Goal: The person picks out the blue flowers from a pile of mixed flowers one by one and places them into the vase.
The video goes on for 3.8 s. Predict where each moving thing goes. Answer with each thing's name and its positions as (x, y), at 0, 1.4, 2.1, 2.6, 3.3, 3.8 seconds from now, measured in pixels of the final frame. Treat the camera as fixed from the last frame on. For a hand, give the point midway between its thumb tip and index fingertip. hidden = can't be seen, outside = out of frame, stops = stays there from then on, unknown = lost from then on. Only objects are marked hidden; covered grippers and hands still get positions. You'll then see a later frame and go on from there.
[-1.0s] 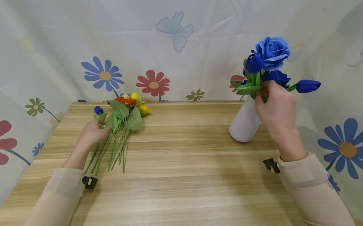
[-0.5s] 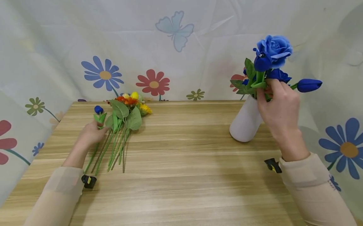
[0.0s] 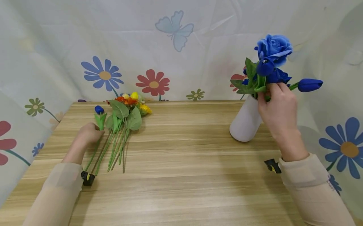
blue tulip with green stem: (264, 72) (270, 76) stops
blue tulip with green stem: (102, 125) hidden (101, 117) (101, 112) (110, 107) (121, 105)
right hand: (263, 91) (265, 94) (265, 95) (264, 100) (248, 110) (237, 115)

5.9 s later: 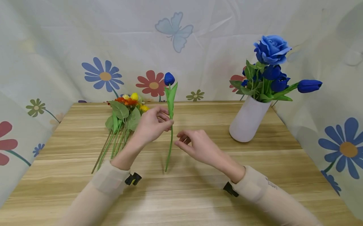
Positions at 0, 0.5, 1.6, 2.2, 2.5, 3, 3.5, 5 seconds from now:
blue tulip with green stem: (171, 112) (176, 114) (179, 114) (180, 114) (181, 114) (181, 115) (182, 118) (202, 107)
left hand: (174, 117) (180, 120) (182, 119) (184, 119) (184, 120) (183, 121) (184, 123) (175, 126)
right hand: (179, 140) (180, 139) (183, 137) (182, 138) (182, 139) (185, 129) (184, 125) (204, 112)

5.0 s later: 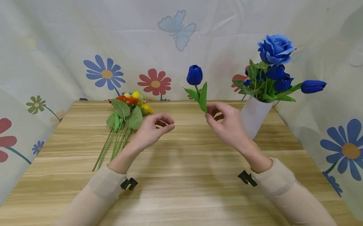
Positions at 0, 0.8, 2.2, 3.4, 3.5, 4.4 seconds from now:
blue tulip with green stem: (204, 107) (211, 103) (240, 84) (266, 80) (263, 82) (254, 85)
left hand: (177, 125) (172, 128) (169, 131) (166, 130) stops
right hand: (207, 111) (216, 106) (241, 87) (263, 85) (263, 87) (259, 90)

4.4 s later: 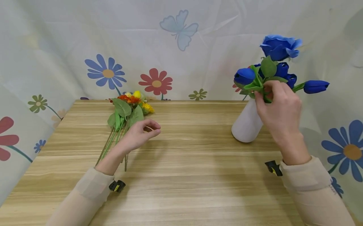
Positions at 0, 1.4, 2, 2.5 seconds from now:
blue tulip with green stem: (256, 85) (263, 92) stops

